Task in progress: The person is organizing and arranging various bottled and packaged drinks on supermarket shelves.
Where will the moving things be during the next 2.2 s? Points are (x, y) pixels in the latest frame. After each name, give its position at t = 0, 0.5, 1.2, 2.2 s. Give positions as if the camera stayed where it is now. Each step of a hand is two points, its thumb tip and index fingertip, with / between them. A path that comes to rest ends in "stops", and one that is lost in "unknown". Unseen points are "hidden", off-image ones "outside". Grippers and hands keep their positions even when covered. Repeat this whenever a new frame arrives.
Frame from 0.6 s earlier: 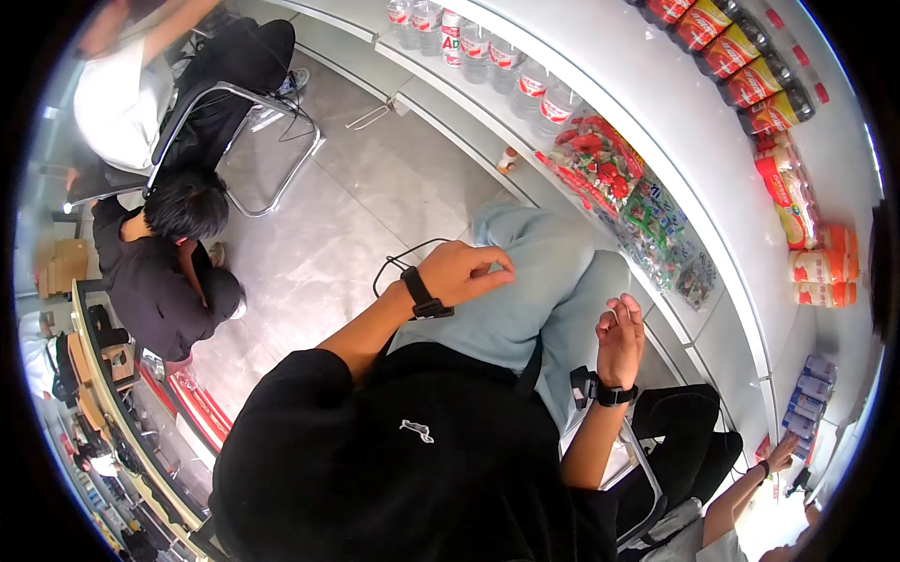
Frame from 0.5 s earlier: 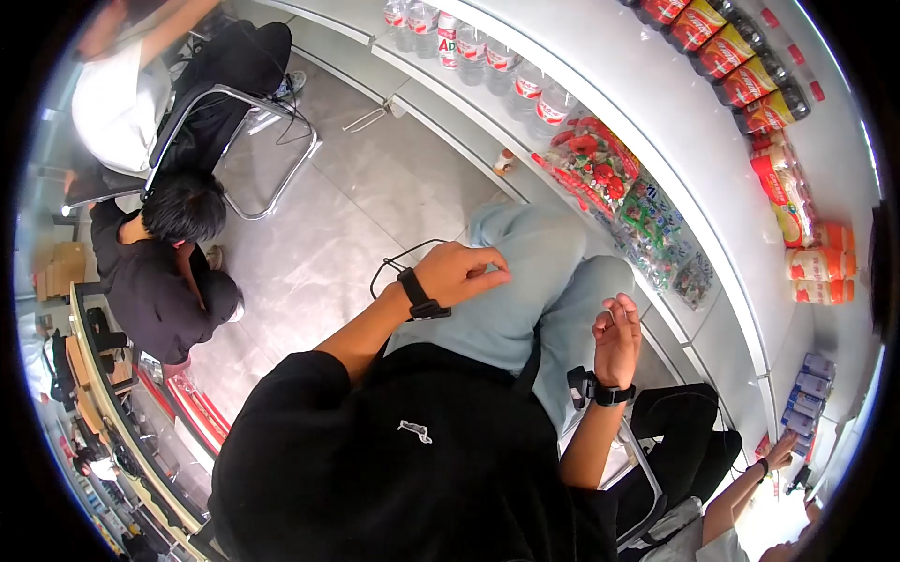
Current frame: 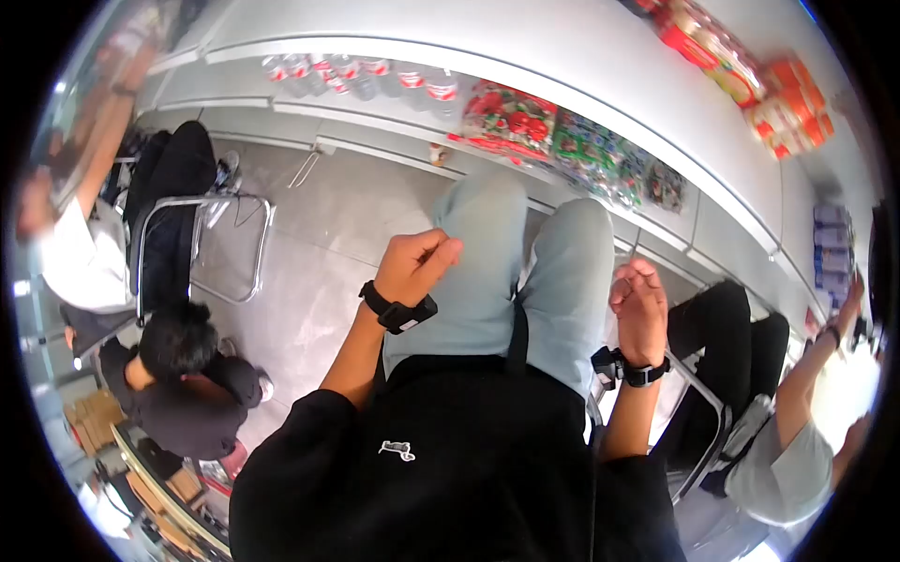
red and clear candy bag: (509, 118) (509, 118) (514, 119) (522, 208)
left hand: (456, 246)/(449, 267) (580, 194)/(584, 164) (517, 143)/(539, 117) (487, 204)/(518, 197)
right hand: (641, 279)/(634, 262) (704, 363)/(705, 348) (695, 359)/(695, 347) (625, 339)/(595, 311)

